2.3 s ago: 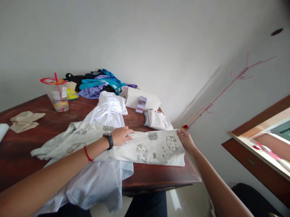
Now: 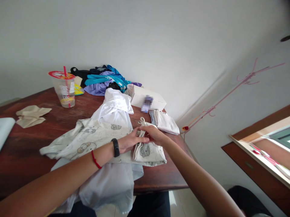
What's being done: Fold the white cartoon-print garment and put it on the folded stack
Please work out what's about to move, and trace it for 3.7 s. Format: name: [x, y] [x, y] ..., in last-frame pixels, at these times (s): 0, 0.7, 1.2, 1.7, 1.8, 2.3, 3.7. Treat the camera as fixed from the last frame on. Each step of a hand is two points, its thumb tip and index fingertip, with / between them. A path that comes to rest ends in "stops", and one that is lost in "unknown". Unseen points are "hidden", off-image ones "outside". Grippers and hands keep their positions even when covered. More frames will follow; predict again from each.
white cartoon-print garment: [114, 140] [115, 142] [114, 141] [115, 141] [115, 141] [117, 141] [156, 144]
left hand: [151, 140]/[146, 128] [142, 147]/[148, 143] [142, 148]/[149, 144] [142, 149]/[149, 144] [142, 149]/[149, 144] [142, 145]/[147, 140] [145, 130]/[150, 132]
right hand: [139, 129]/[140, 133] [143, 117]/[146, 110] [140, 114]/[143, 111] [140, 114]/[143, 110] [140, 114]/[143, 110] [157, 132]/[158, 129] [186, 133]/[184, 132]

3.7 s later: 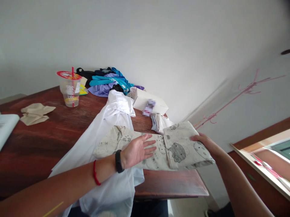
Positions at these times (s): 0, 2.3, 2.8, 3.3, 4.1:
white cartoon-print garment: [159, 149] [143, 143] [139, 152] [130, 151] [133, 152]
right hand: [189, 139]/[186, 138] [153, 133]/[149, 127] [133, 141]/[126, 131] [131, 124]/[121, 125] [145, 145]/[144, 131]

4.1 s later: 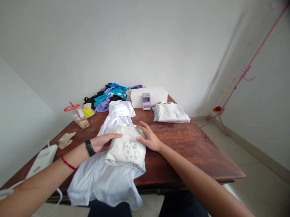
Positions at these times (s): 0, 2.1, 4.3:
white cartoon-print garment: [127, 148] [173, 108] [177, 114]
left hand: [124, 136]/[126, 137] [168, 109]/[174, 108] [184, 109]/[184, 108]
right hand: [136, 139]/[136, 127] [144, 134]/[144, 136] [146, 126]/[146, 127]

